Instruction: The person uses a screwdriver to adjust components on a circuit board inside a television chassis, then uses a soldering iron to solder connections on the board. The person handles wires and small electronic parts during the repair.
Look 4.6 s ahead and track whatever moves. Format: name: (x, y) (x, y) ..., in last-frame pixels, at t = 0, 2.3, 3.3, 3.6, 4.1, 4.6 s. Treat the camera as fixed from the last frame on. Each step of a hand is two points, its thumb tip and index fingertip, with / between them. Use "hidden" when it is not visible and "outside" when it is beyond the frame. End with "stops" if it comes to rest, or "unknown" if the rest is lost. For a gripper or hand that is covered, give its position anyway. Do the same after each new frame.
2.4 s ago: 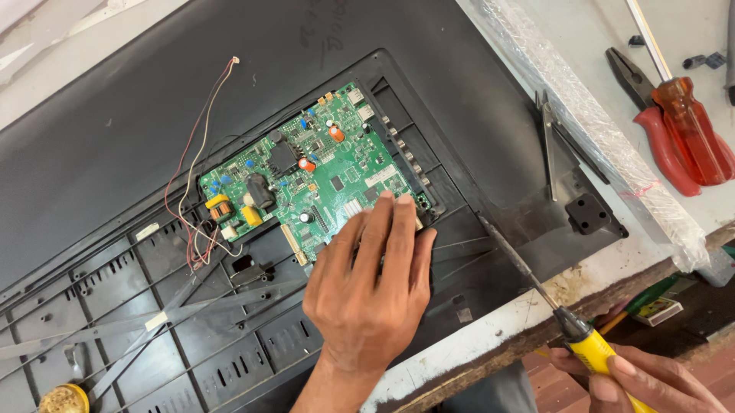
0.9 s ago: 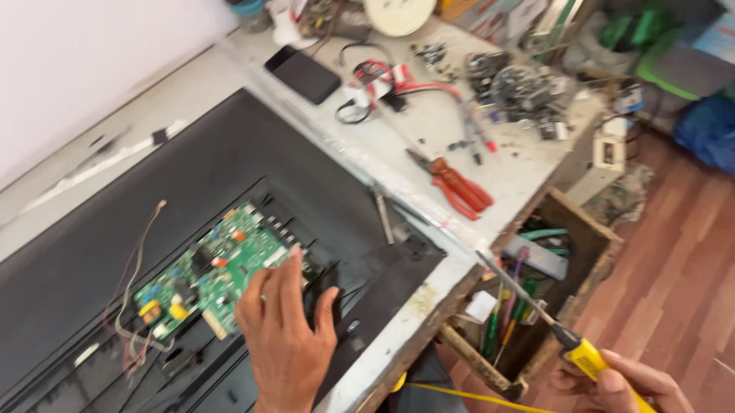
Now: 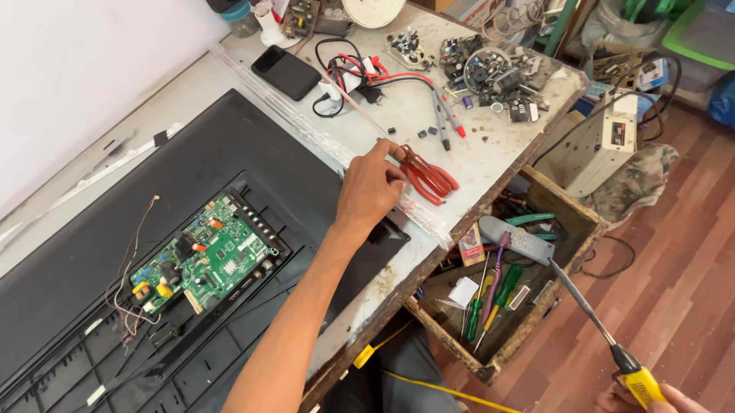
yellow soldering iron: (630, 369) outside outside outside (326, 360) (426, 313)
left hand: (399, 182)/(399, 158) outside outside outside (185, 354)/(155, 338) (248, 276)/(235, 271)
right hand: (629, 374)/(621, 368) outside outside outside (342, 388)/(351, 372) (447, 334)/(459, 316)

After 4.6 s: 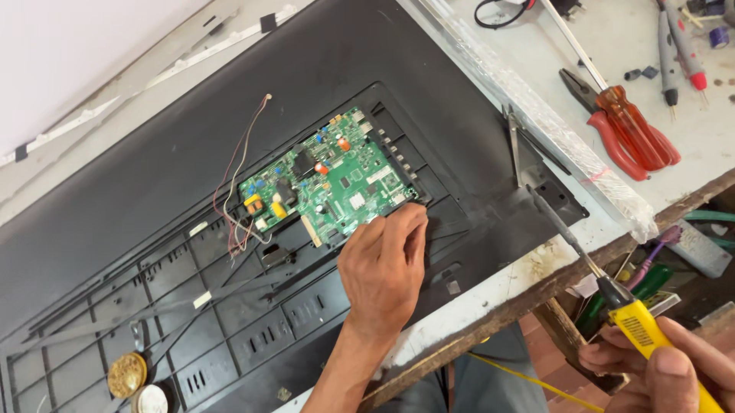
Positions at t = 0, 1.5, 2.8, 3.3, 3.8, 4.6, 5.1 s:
yellow soldering iron: (622, 306) (611, 325) (524, 289) (523, 286) stops
left hand: (423, 220)/(418, 214) (397, 224)/(400, 207) (405, 273)/(407, 240) stops
right hand: (673, 347)/(674, 321) (661, 359)/(642, 338) (561, 309)/(564, 293) stops

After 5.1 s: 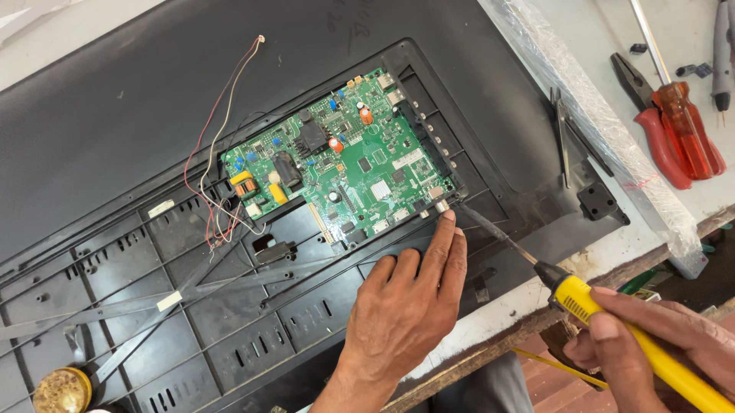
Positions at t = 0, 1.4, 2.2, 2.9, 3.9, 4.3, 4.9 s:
yellow soldering iron: (564, 286) (565, 274) (563, 278) (561, 268) (553, 254) (584, 255) (560, 259)
right hand: (605, 318)/(604, 299) (609, 304)/(609, 285) (605, 315)/(604, 293) (598, 301)/(594, 280) (589, 289)/(583, 264) (607, 279)/(599, 259) (607, 287)/(602, 264)

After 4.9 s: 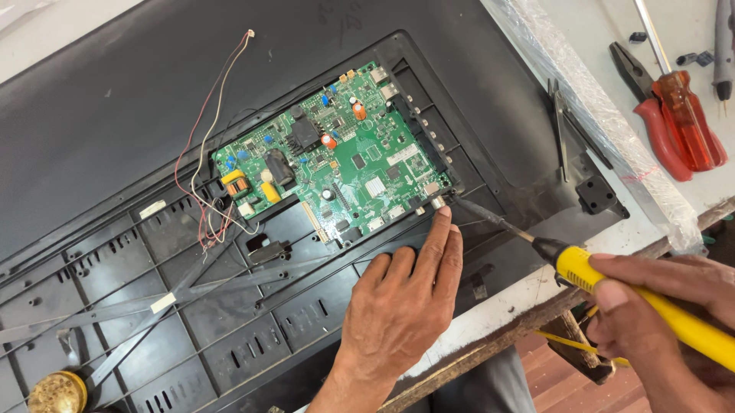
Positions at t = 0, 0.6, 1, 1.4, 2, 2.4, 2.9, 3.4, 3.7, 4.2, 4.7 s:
yellow soldering iron: (563, 257) (561, 255) (560, 253) (559, 250) (555, 249) (593, 251) (557, 253) (554, 253) (550, 254) stops
right hand: (611, 285)/(606, 262) (612, 286)/(604, 265) (608, 278)/(597, 258) (604, 274)/(596, 256) (601, 275)/(595, 256) (630, 276)/(618, 246) (608, 274)/(595, 257) (601, 278)/(592, 259) (593, 283)/(584, 259) (588, 277)/(578, 253) (583, 274)/(574, 253)

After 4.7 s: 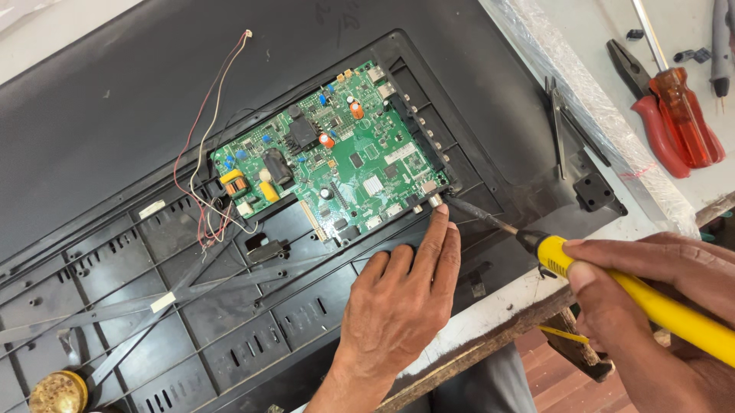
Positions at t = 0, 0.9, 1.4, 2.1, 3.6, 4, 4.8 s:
yellow soldering iron: (546, 248) (571, 260) stops
right hand: (583, 270)/(575, 249) (627, 286)/(618, 266) (620, 292)/(611, 270) (618, 286)/(611, 266) (630, 291)/(619, 276) (624, 286)/(614, 270) (634, 277)/(614, 268)

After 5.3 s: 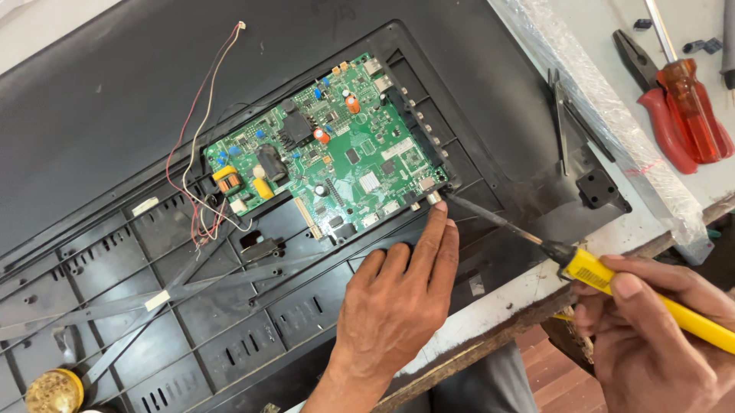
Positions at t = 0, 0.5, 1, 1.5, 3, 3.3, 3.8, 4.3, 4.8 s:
yellow soldering iron: (573, 260) (573, 262) (580, 265) (578, 263) (561, 266) (571, 271) (566, 274) (567, 277) (583, 276)
right hand: (634, 277)/(609, 271) (624, 276)/(603, 271) (632, 279)/(609, 273) (633, 278)/(609, 272) (595, 286)/(598, 279) (607, 290)/(600, 284) (600, 292)/(597, 288) (599, 293)/(597, 292) (629, 305)/(611, 305)

